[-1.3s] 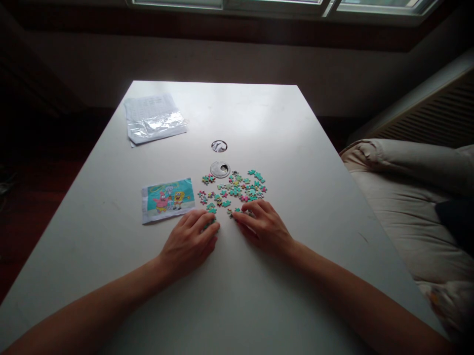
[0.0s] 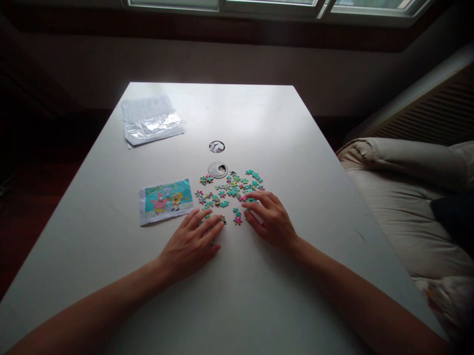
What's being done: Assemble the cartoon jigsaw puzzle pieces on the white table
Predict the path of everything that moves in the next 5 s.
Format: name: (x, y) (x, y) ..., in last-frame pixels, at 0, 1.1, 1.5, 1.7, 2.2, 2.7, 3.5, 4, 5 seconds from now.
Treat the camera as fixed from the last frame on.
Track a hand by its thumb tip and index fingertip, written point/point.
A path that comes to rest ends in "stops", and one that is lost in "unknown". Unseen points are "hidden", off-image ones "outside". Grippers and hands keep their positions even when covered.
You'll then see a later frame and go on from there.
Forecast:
dark multicolored puzzle piece: (223, 220) (226, 222) (226, 222) (226, 222) (226, 222) (228, 225) stops
turquoise joined puzzle pieces: hidden hidden hidden hidden hidden hidden (205, 225) (222, 227) (223, 225)
left hand: (219, 244)/(225, 225) (216, 243)/(227, 228) (216, 243)/(226, 228) (216, 243)/(226, 228) (217, 244)/(226, 228) (214, 242)/(227, 226) (197, 223)/(198, 224) (211, 245)/(222, 234) (213, 247)/(222, 232)
right hand: (248, 212)/(242, 206) (246, 208)/(244, 203) (259, 202)/(260, 199) (253, 207)/(258, 202) (259, 203)/(258, 203) (263, 200)/(262, 198) (267, 200)/(267, 195) (265, 203)/(267, 203) (218, 213)/(216, 215)

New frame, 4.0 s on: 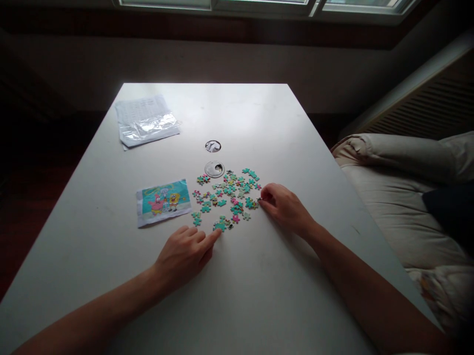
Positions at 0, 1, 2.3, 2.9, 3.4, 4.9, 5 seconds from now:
left hand: (210, 245)/(220, 233) (212, 246)/(221, 231) (212, 246)/(221, 232) (211, 245)/(221, 231) (211, 244)/(221, 230) (203, 228)/(206, 221) (204, 229)/(207, 223)
right hand: (262, 201)/(264, 201) (216, 213)/(214, 214) (216, 214)/(216, 215) (215, 216)/(217, 217) (217, 214)/(214, 217) (223, 225)/(221, 218) (222, 231)/(220, 219)

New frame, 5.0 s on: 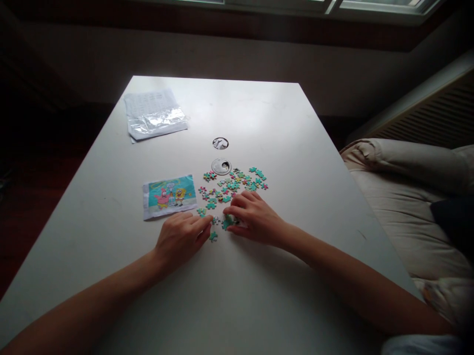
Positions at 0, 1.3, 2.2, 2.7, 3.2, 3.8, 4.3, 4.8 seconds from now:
left hand: (209, 226)/(212, 220) (215, 233)/(216, 221) (213, 230)/(216, 222) (212, 224)/(212, 215) (212, 223)/(215, 217) (211, 224)/(214, 223) (215, 222)/(216, 216) (217, 224)/(219, 212)

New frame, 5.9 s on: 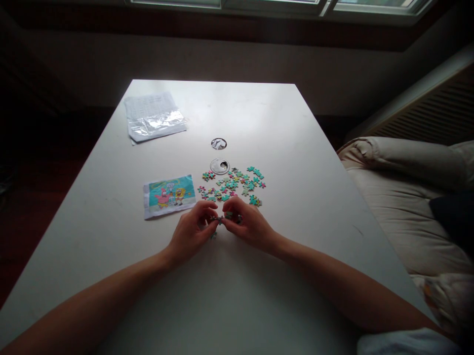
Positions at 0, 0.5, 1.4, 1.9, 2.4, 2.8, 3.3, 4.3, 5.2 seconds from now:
left hand: (218, 221)/(217, 208) (213, 220)/(214, 209) (214, 220)/(216, 220) (214, 220)/(214, 212) (212, 222)/(217, 214) (214, 221)/(214, 213) (215, 222)/(217, 219) (213, 220)/(213, 217) (197, 204)/(206, 195)
right hand: (224, 222)/(224, 214) (222, 221)/(226, 222) (221, 221)/(226, 223) (222, 221)/(227, 223) (221, 221)/(227, 224) (222, 223)/(228, 225) (222, 223)/(226, 226) (221, 224)/(226, 227) (229, 209)/(229, 207)

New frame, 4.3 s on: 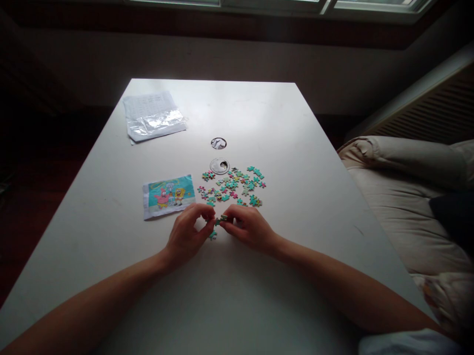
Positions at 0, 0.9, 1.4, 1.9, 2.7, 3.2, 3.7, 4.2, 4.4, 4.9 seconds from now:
turquoise joined puzzle pieces: (224, 219) (225, 219) (225, 219) (225, 219) (225, 219) (225, 219) (228, 218) (229, 208) (227, 209) (232, 202)
left hand: (213, 220)/(213, 217) (197, 204)/(206, 195) (194, 201)/(197, 195) (194, 202)/(199, 198) (202, 216)/(197, 213) (210, 216)/(206, 211) (225, 219)/(229, 214) (218, 217)/(228, 209) (218, 219)/(226, 215) (219, 217)/(228, 208)
right hand: (221, 224)/(226, 227) (229, 209)/(228, 207) (220, 181)/(218, 180) (221, 183)/(222, 182) (242, 200)/(238, 203) (238, 215)/(232, 211) (245, 196)/(237, 196) (238, 205)/(232, 202) (234, 209)/(232, 205) (239, 195)/(234, 197)

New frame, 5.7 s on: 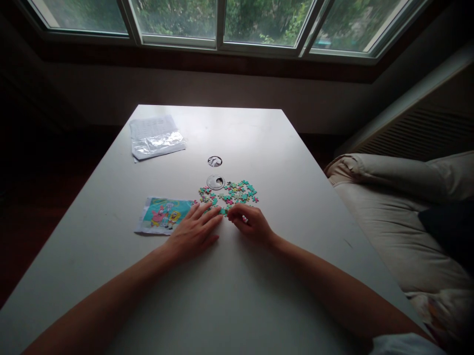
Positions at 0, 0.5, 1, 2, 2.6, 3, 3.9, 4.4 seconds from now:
blue and pink puzzle piece: (213, 233) (213, 233) (213, 233) (213, 233) (217, 214) (217, 216) (215, 218) hidden
green puzzle piece: hidden (229, 219) (219, 221) hidden hidden hidden hidden hidden
left hand: (217, 235)/(224, 219) (214, 228)/(221, 212) (207, 224)/(210, 217) (218, 250)/(221, 229) (216, 251)/(220, 230) (215, 248)/(217, 227) (215, 254)/(220, 232) (213, 249)/(216, 237)
right hand: (235, 218)/(230, 219) (235, 219)/(226, 216) (228, 215)/(222, 210) (223, 219)/(220, 210) (226, 218)/(220, 211) (224, 220)/(219, 214) (223, 224)/(217, 220) (220, 226)/(217, 224)

